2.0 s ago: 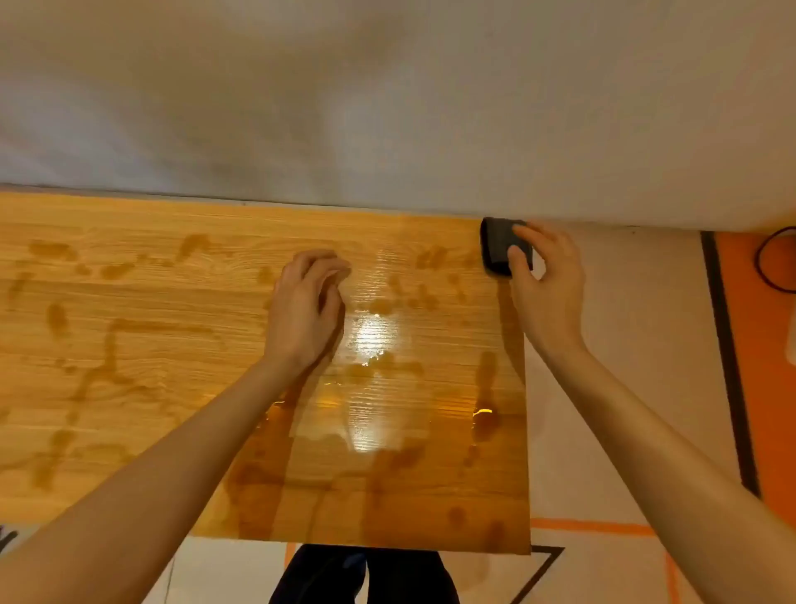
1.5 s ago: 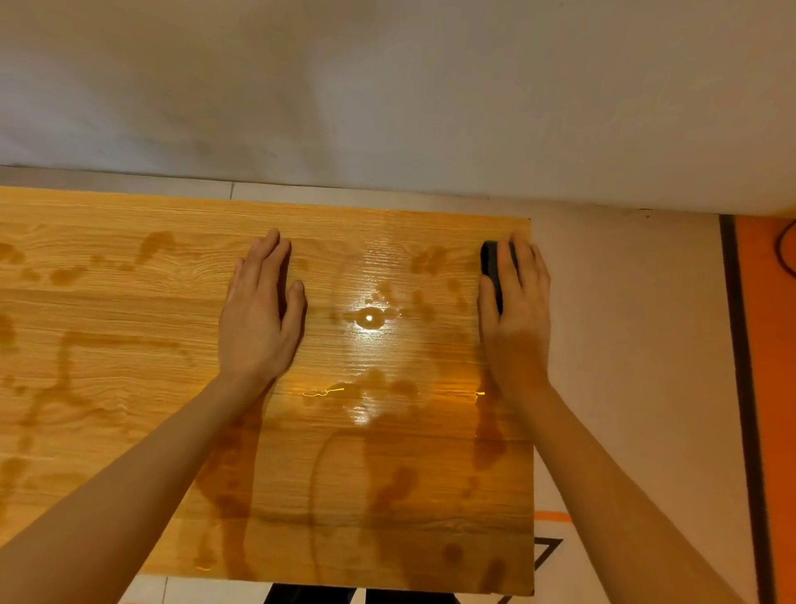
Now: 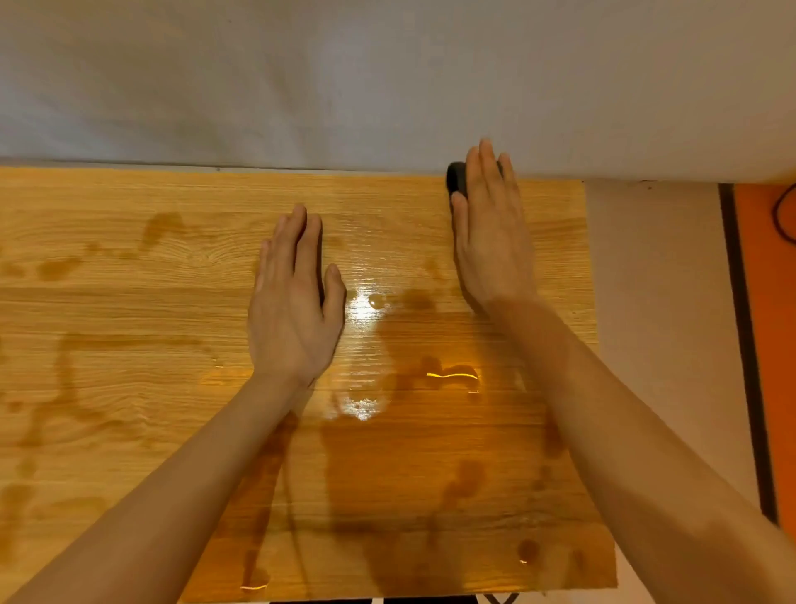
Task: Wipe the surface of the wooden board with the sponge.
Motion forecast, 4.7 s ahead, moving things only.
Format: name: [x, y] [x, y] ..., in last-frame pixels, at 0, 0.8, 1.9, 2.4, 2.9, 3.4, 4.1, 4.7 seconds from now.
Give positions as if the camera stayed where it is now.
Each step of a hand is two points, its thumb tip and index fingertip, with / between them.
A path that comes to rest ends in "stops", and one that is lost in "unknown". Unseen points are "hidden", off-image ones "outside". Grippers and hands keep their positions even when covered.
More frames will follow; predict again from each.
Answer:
dark gray sponge: [474, 187] [419, 287] [467, 284] [534, 313] [587, 339] [416, 343] [539, 388] [492, 406]
left hand: [326, 262]/[305, 216] [324, 260]/[304, 211] [290, 320]/[273, 268] [290, 319]/[273, 268] [291, 321]/[273, 270] [288, 320]/[272, 269] [290, 326]/[275, 274] [288, 426]/[269, 368]
right hand: [464, 193]/[483, 150] [404, 305]/[418, 256] [453, 294]/[484, 252] [523, 321]/[557, 283] [577, 343]/[612, 303] [421, 366]/[421, 314] [526, 401]/[551, 355] [477, 428]/[496, 380]

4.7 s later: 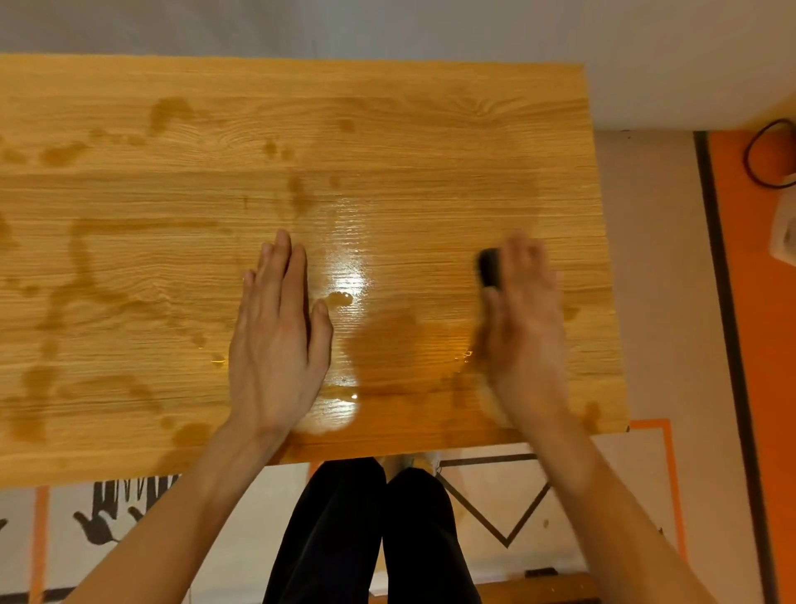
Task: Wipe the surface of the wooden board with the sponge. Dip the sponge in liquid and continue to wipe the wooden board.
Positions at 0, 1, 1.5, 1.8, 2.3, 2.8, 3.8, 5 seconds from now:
dark gray sponge: [507, 273] [386, 324] [417, 354] [447, 270] [492, 267] [540, 268] [546, 398] [536, 444]
left hand: [313, 299]/[290, 245] [314, 297]/[287, 244] [312, 297]/[288, 246] [315, 296]/[289, 244] [316, 298]/[291, 245] [318, 298]/[294, 245] [310, 356]/[298, 296] [314, 377]/[309, 319]
right hand: [493, 298]/[510, 246] [375, 354]/[375, 293] [414, 379]/[402, 326] [443, 280]/[436, 235] [486, 278]/[484, 234] [536, 279]/[538, 235] [534, 406]/[551, 365] [514, 440]/[573, 437]

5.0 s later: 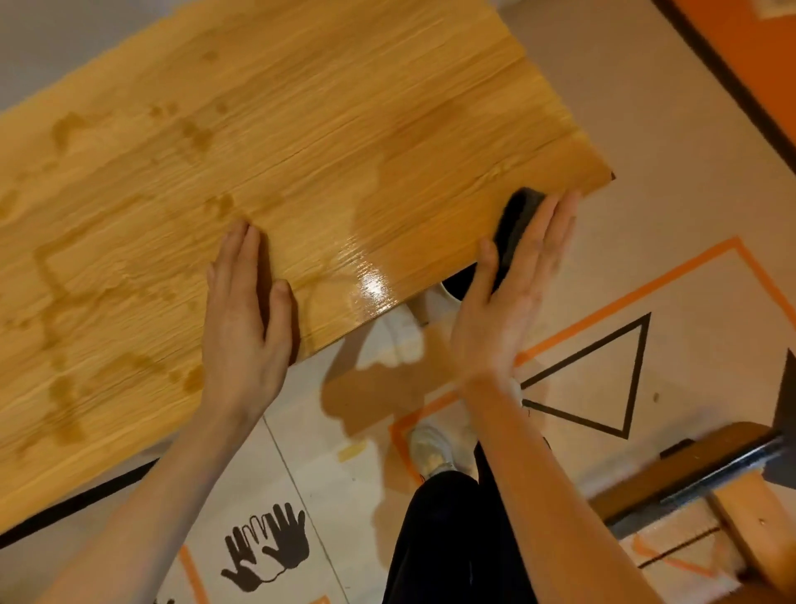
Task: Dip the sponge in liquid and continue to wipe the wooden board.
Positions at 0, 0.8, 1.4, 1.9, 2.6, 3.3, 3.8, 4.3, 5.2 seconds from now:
dark gray sponge: [519, 233] [403, 305] [460, 277] [634, 177] [550, 81] [505, 22] outside outside outside
left hand: [277, 275]/[249, 227] [296, 272]/[275, 225] [296, 270]/[278, 222] [338, 222]/[324, 164] [478, 83]/[448, 39] [473, 88]/[448, 45] [482, 81]/[452, 32] outside outside
right hand: [494, 241]/[551, 205] [374, 298]/[447, 288] [435, 264]/[501, 258] [634, 168]/[661, 158] [560, 70]/[542, 47] [513, 4]/outside outside outside outside

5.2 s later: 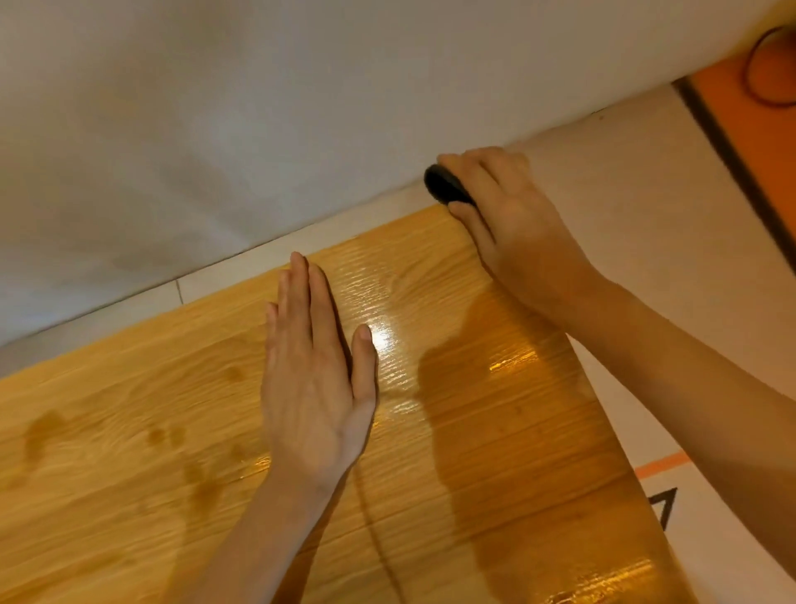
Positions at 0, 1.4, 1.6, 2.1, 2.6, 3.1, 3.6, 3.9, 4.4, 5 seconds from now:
dark gray sponge: [455, 186] [335, 233] [329, 236] [284, 309] [285, 350] [194, 419] [127, 410] [280, 331] [234, 313] [196, 308]
left hand: [360, 319]/[308, 265] [202, 398]/[157, 348] [200, 398]/[153, 348] [178, 508]/[129, 445] [171, 542]/[124, 483] [171, 542]/[124, 483] [178, 533]/[117, 479] [40, 553]/outside [16, 552]/outside [12, 547]/outside
right hand: [458, 196]/[448, 151] [314, 228]/[327, 223] [311, 226]/[322, 220] [292, 313]/[269, 274] [293, 372]/[275, 318] [205, 439]/[181, 387] [128, 435]/[113, 378] [270, 348]/[274, 296] [226, 331]/[230, 283] [178, 325]/[185, 284]

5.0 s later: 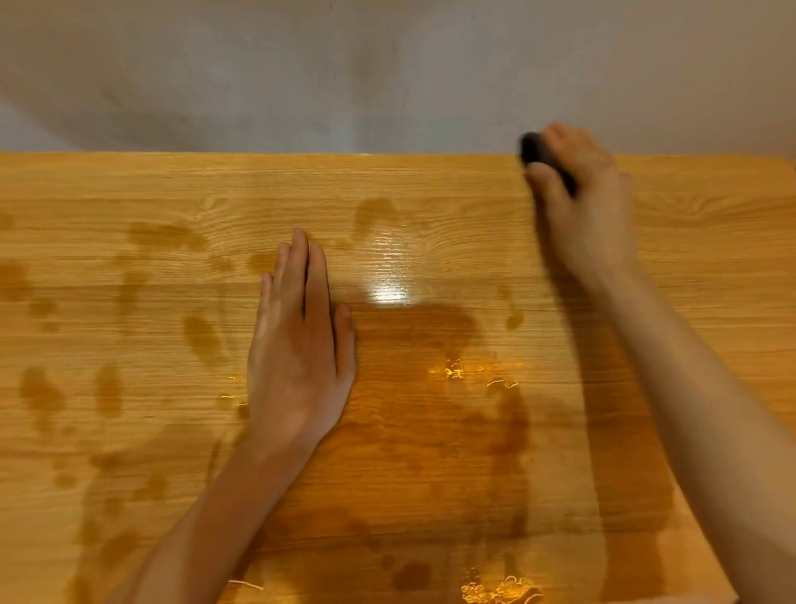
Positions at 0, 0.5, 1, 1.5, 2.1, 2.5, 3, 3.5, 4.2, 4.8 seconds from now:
dark gray sponge: [547, 159] [397, 253] [409, 242] [451, 233] [501, 332] [591, 305] [623, 370] [541, 402] [610, 454] [624, 460]
left hand: [333, 298]/[306, 241] [333, 297]/[308, 240] [334, 304]/[308, 245] [332, 300]/[303, 245] [331, 302]/[305, 245] [337, 356]/[310, 292] [344, 423]/[315, 360] [343, 425]/[316, 362] [382, 490]/[357, 421] [371, 481]/[351, 416]
right hand: [533, 167]/[535, 137] [390, 281]/[385, 233] [405, 266]/[408, 218] [448, 258]/[454, 210] [488, 360]/[502, 308] [583, 313]/[602, 270] [616, 390]/[628, 343] [536, 432]/[543, 381] [599, 485]/[619, 424] [603, 480]/[616, 436]

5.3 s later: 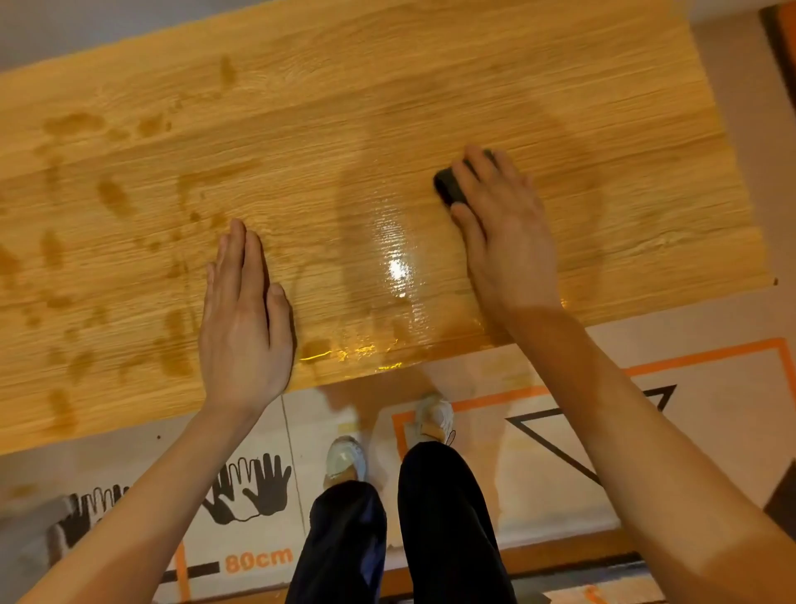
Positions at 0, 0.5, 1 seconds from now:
dark gray sponge: [466, 184] [418, 188] [362, 202]
left hand: [269, 281]/[242, 232] [264, 278]/[239, 231] [243, 287]/[224, 234]
right hand: [463, 204]/[461, 160] [412, 205]/[408, 165] [362, 217]/[351, 181]

